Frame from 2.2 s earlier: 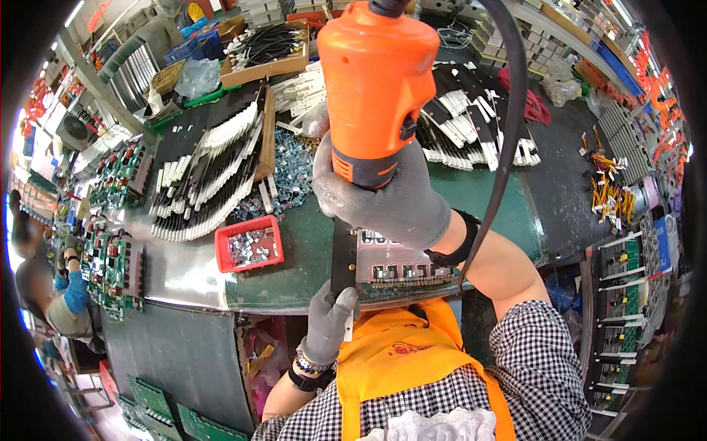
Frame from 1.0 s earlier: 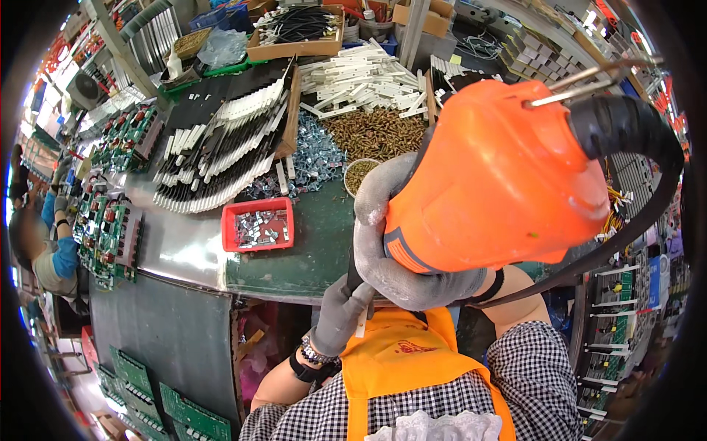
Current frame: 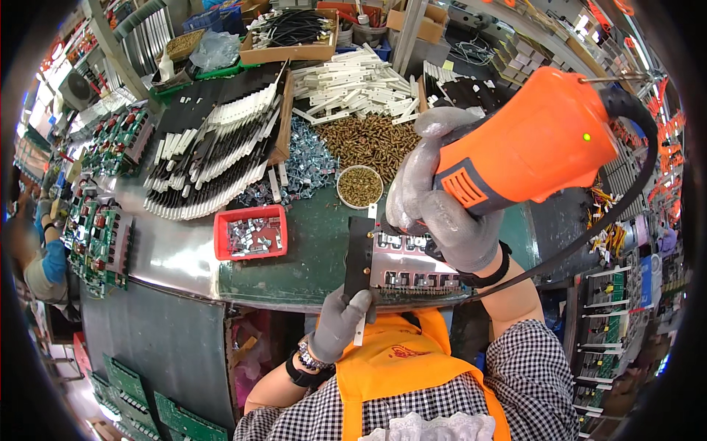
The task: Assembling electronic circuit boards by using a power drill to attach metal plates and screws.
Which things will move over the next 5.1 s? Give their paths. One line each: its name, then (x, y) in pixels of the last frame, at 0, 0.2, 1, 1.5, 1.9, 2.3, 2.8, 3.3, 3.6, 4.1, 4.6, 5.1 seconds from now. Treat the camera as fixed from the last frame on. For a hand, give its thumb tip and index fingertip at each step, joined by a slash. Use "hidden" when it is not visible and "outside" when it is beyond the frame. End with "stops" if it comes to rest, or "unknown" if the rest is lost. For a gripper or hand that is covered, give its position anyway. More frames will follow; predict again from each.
orange power drill: (514, 149) (497, 145) (614, 215) (610, 232) (606, 222) (618, 232) (613, 235) (602, 204) (598, 219) (601, 227) (623, 231) (599, 222)
circuit board with metal heat sink and black plate: (411, 262) (410, 262) (397, 255) stops
white plastic strip: hidden hidden hidden hidden hidden hidden hidden hidden hidden hidden (458, 163) (466, 223)
brass screw: hidden hidden hidden hidden hidden hidden (411, 216) (420, 217) (452, 205) (450, 216) (471, 242) (452, 248)
left hand: (366, 292)/(376, 296) (366, 292)/(376, 296) (287, 240)/(286, 234) (369, 174)/(372, 173) (370, 169)/(370, 168) (431, 167)/(434, 163) (438, 213)/(435, 215) (441, 220)/(439, 208) (388, 114)/(383, 111) (380, 128)/(374, 123) (421, 141)/(416, 144) (432, 206)/(428, 208)
right hand: (384, 183)/(396, 126) (377, 184)/(391, 128) (611, 231)/(614, 155) (607, 244)/(610, 201) (602, 230)/(604, 188) (624, 246)/(630, 194) (615, 254)/(626, 198) (610, 219)/(609, 176) (613, 225)/(611, 195) (612, 234)/(612, 200) (618, 255)/(621, 188) (574, 245)/(571, 186)

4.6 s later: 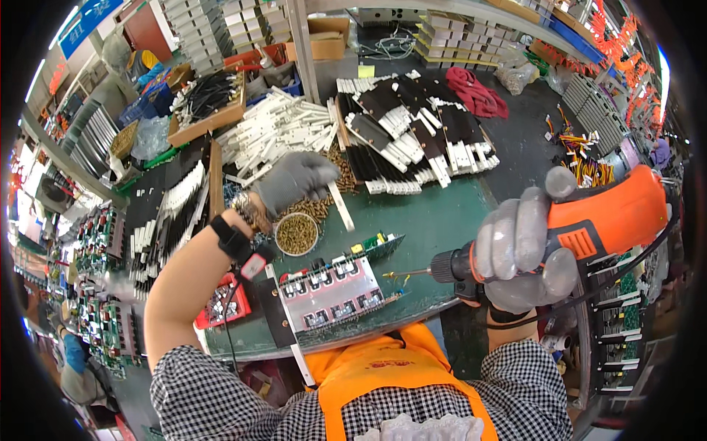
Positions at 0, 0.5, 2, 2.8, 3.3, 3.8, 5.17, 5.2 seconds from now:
orange power drill: (569, 232) (526, 231) (561, 236) (571, 258) (531, 192) (463, 173) stops
white plastic strip: (340, 205) (360, 267) stops
brass screw: (389, 276) (377, 282) stops
left hand: (334, 174)/(334, 177) (363, 236)/(363, 238) (343, 190)/(346, 180) (361, 265)/(373, 263) (358, 254)/(353, 210) (355, 267)/(358, 235) (355, 266)/(364, 232) (356, 266)/(365, 232)
right hand: (563, 270)/(556, 166) (481, 277)/(473, 192) (532, 272)/(533, 177) (584, 289)/(594, 183) (515, 216)/(499, 140) (391, 231)/(387, 183) (486, 213)/(374, 176) (486, 213)/(372, 175)

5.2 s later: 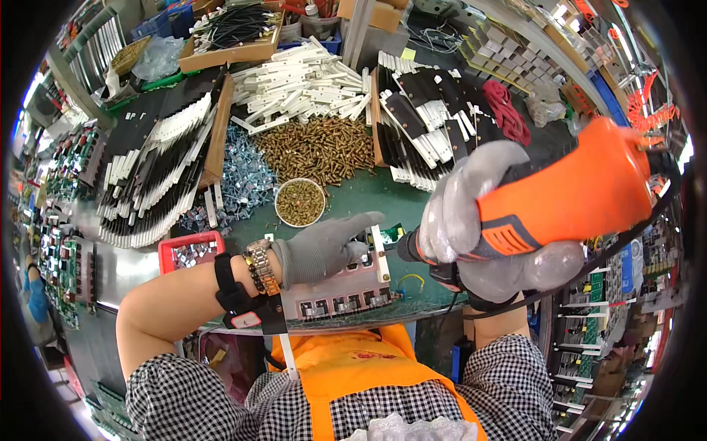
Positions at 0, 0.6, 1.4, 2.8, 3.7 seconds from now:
orange power drill: (547, 204) (537, 215) (561, 270) (486, 251) (509, 290)
circuit board with metal heat sink and black plate: (337, 287) (334, 286) (337, 286) (366, 297) (375, 285)
white plastic strip: (380, 254) (378, 251) (381, 252) (401, 257) (326, 291)
brass screw: (384, 277) (384, 277) (386, 277) (383, 252) hidden
brass screw: (382, 254) (382, 252) (382, 252) (391, 242) hidden
left hand: (362, 253)/(380, 218) (364, 252)/(378, 212) (360, 249)/(380, 212) (369, 315)/(379, 216) (253, 272)/(244, 230)
right hand: (587, 258)/(482, 178) (472, 277)/(469, 166) (514, 321)/(518, 221) (463, 267)/(484, 223) (355, 323)/(348, 255)

